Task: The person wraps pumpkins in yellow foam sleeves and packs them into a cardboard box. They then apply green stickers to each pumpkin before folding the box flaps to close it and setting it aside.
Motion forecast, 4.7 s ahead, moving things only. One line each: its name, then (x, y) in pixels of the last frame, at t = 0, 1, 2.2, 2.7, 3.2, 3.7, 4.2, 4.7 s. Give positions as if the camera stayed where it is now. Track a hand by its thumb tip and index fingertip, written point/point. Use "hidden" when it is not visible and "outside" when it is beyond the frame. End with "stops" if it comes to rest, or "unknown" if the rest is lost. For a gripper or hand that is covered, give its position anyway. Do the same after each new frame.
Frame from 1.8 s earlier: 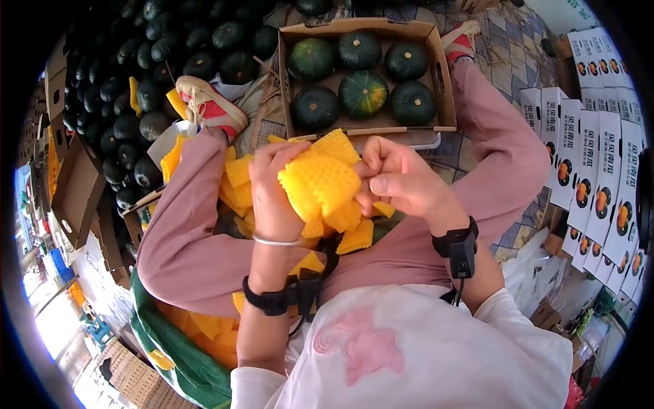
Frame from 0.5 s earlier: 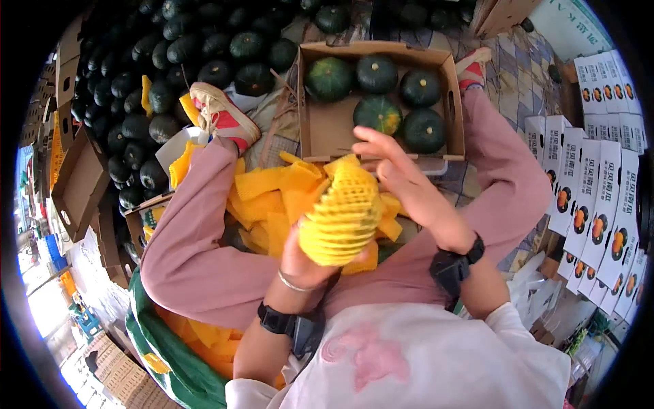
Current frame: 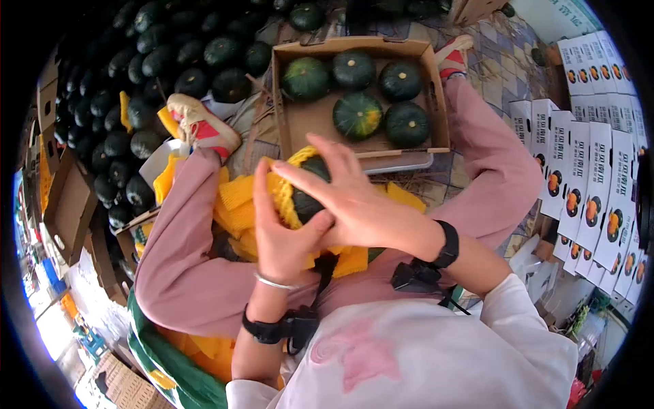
dark green pumpkin: (307, 191) (315, 128) stops
green pumpkin with yellow patch: (358, 116) (358, 116) (362, 105) (363, 197) (350, 202) (375, 106) (373, 118) (373, 118)
yellow foam net sleeve: (288, 190) (315, 128) stops
yellow foam net sleeve: hidden (358, 221) (369, 125) (366, 187) (352, 200) (376, 106) (373, 118) (373, 118)
yellow foam net sleeve: hidden hidden hidden hidden hidden hidden (359, 202) (387, 218)
left hand: (329, 214)/(264, 160) (353, 214)/(346, 194) (342, 124)/(345, 126) (306, 157)/(346, 149) (350, 225)/(308, 170) (323, 188)/(323, 159) (339, 215)/(351, 191) (372, 207)/(371, 203)
right hand: (319, 230)/(279, 171) (369, 201)/(366, 174) (378, 100)/(384, 94) (397, 136)/(386, 143) (370, 240)/(370, 161) (357, 140)/(348, 99) (379, 219)/(378, 191) (404, 197)/(415, 173)

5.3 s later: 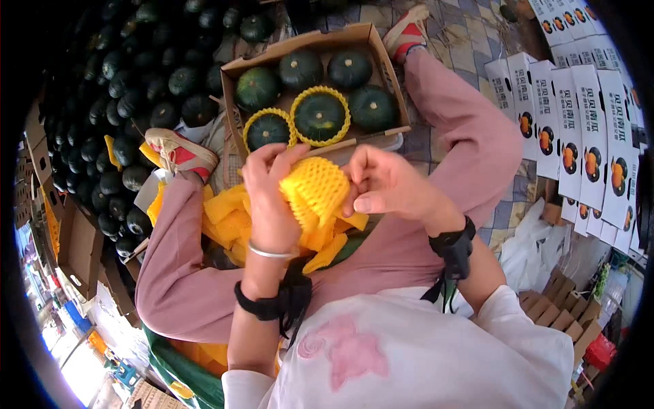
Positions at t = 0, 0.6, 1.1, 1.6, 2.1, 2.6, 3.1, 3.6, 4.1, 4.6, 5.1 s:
dark green pumpkin: (373, 108) (388, 106) (361, 168) (333, 171) (326, 185) (360, 171) (348, 175) (349, 175) (379, 108) (375, 104) (375, 104)
yellow foam net sleeve: (316, 190) (389, 111) (357, 171) (335, 169) (344, 166) (359, 160) (349, 173) (348, 175) (368, 108) stops
left hand: (296, 187)/(300, 142) (367, 115)/(369, 119) (301, 136)/(324, 131) (322, 194)/(300, 148) (333, 182)/(308, 142) (339, 185)/(302, 141) (299, 151)/(330, 142) (343, 189)/(323, 156) (341, 125)/(334, 98) (338, 123)/(322, 89) (312, 188)/(314, 177)
right hand: (354, 195)/(361, 176) (388, 87)/(382, 76) (399, 115)/(384, 105) (366, 189)/(354, 126) (345, 173)/(347, 155) (360, 187)/(373, 128) (379, 143)/(366, 136) (372, 219)/(377, 136) (367, 136)/(367, 88) (366, 151)/(366, 132) (319, 173)/(321, 161)

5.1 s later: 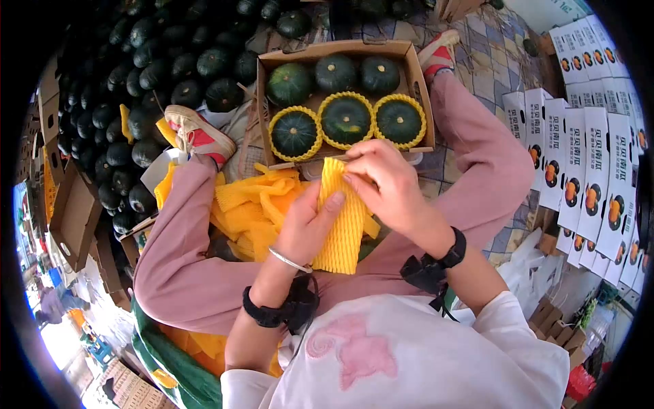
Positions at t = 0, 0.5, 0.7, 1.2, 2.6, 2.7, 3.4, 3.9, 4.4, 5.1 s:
mottled green pumpkin: (289, 84) (289, 84) (289, 84) (283, 78) (289, 159) (281, 137) (292, 88) stops
yellow foam net sleeve: (339, 218) (320, 174) (309, 211) (290, 91) (273, 160) (268, 138) (292, 89) stops
yellow foam net sleeve: hidden hidden hidden hidden hidden hidden hidden hidden (309, 216) (361, 204)
left hand: (339, 194)/(340, 184) (289, 182)/(285, 146) (283, 170)/(300, 137) (270, 96)/(271, 96) (297, 179)/(250, 135) (266, 153)/(243, 130) (272, 200)/(269, 175) (288, 198)/(260, 166) (294, 176)/(262, 141) (330, 187)/(313, 134)
right hand: (350, 180)/(355, 169) (337, 163)/(348, 149) (342, 193)/(334, 172) (288, 63)/(301, 59) (296, 199)/(264, 138) (283, 167)/(261, 113) (290, 165)/(290, 146) (322, 202)/(316, 185) (310, 195)/(290, 157) (360, 176)/(351, 156)

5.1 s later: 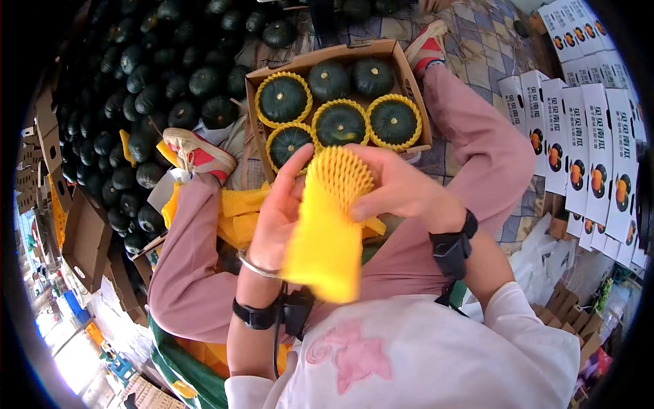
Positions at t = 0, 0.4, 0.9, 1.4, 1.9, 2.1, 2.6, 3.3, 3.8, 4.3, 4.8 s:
dark green pumpkin: (329, 80) (329, 80) (332, 90) (327, 183) (329, 172) (323, 164) (326, 89) (330, 88) (333, 83) stops
yellow foam net sleeve: (329, 223) (313, 226) (329, 91) (318, 176) (310, 166) (305, 162) (326, 92) (328, 90) (333, 84) stops
yellow foam net sleeve: hidden hidden hidden hidden hidden hidden (336, 210) (341, 212) (351, 212) (358, 215) (393, 125)
left hand: (316, 200)/(297, 148) (255, 175)/(312, 133) (297, 94)/(300, 94) (304, 171)/(344, 167) (334, 194)/(281, 143) (332, 178)/(283, 132) (320, 176)/(319, 171) (327, 210)/(333, 187) (356, 203)/(356, 189) (343, 200)/(335, 153) (369, 114)/(370, 110)
right hand: (344, 187)/(335, 168) (374, 144)/(380, 140) (335, 67)/(347, 61) (346, 126)/(334, 113) (341, 210)/(320, 134) (320, 191)/(301, 132) (326, 107)/(305, 81) (330, 105)/(311, 79) (374, 197)/(370, 169) (374, 202)/(363, 176) (415, 89)/(411, 89)

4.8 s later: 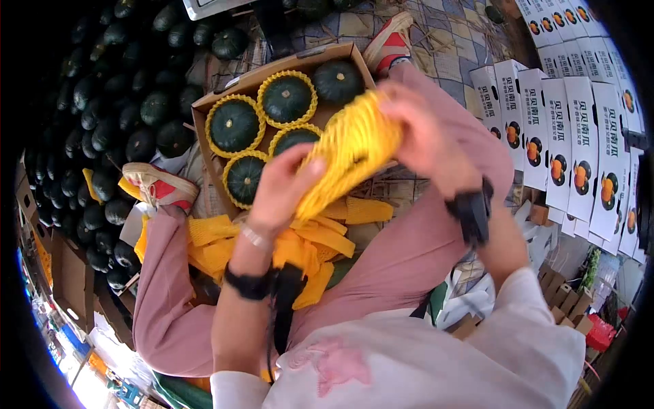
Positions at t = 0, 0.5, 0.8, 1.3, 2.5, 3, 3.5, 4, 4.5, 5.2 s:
dark green pumpkin: (337, 81) (317, 158) (320, 217) (308, 217) (332, 83) stops
yellow foam net sleeve: (349, 151) (315, 151) (313, 208) (287, 214) (332, 85) stops
left hand: (318, 151)/(321, 138) (265, 128)/(281, 122) (270, 203)/(316, 189) (316, 248)/(252, 188) (140, 299)/(131, 287) unknown
right hand: (370, 118)/(366, 115) (335, 120)/(346, 119) (343, 164)/(334, 156) (322, 260)/(293, 195) outside outside (294, 406)/(286, 404) (321, 253)/(317, 241) (290, 248)/(283, 236) (320, 239)/(317, 227)

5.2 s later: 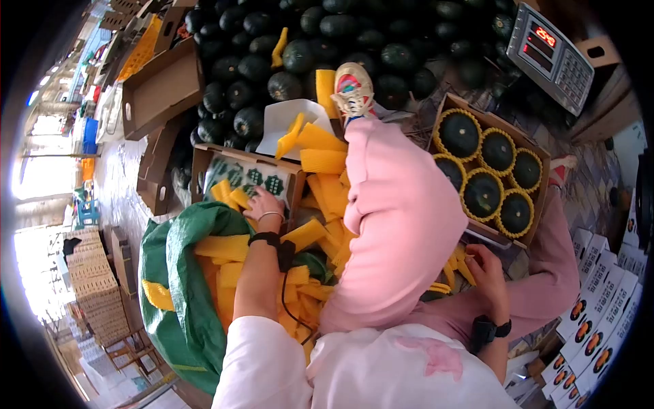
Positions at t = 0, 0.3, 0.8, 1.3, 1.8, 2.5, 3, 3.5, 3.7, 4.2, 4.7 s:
white sheet of green stickers: (245, 179) (248, 180) (253, 180) (483, 374) (481, 258) (444, 250) (487, 263) (440, 192) (454, 196) (501, 248) (493, 230)
green star-shaped sticker: hidden hidden hidden hidden (400, 292) (389, 272) (445, 270) (448, 174) stops
green star-shaped sticker: hidden hidden hidden hidden (394, 219) (374, 217) (408, 238) (400, 191) (408, 189) (441, 231) (485, 196)
left hand: (279, 200)/(257, 188) (275, 202)/(267, 196) (266, 191)/(262, 195) (399, 328)/(407, 316) (351, 286)/(359, 277) (357, 275)/(358, 273) (412, 282)/(410, 286) (386, 245)/(388, 241) (399, 242)/(404, 213) (421, 274)/(438, 236) (420, 272)/(434, 225)
right hand: (471, 258)/(472, 249) (471, 257)/(472, 248) (475, 261)/(477, 250) (451, 331)/(452, 278) (466, 241)/(453, 230) (450, 234)/(462, 212) (446, 278)/(440, 269) (440, 201)/(440, 196) (425, 185)/(433, 162) (452, 245)/(445, 242) (479, 216)/(482, 216)

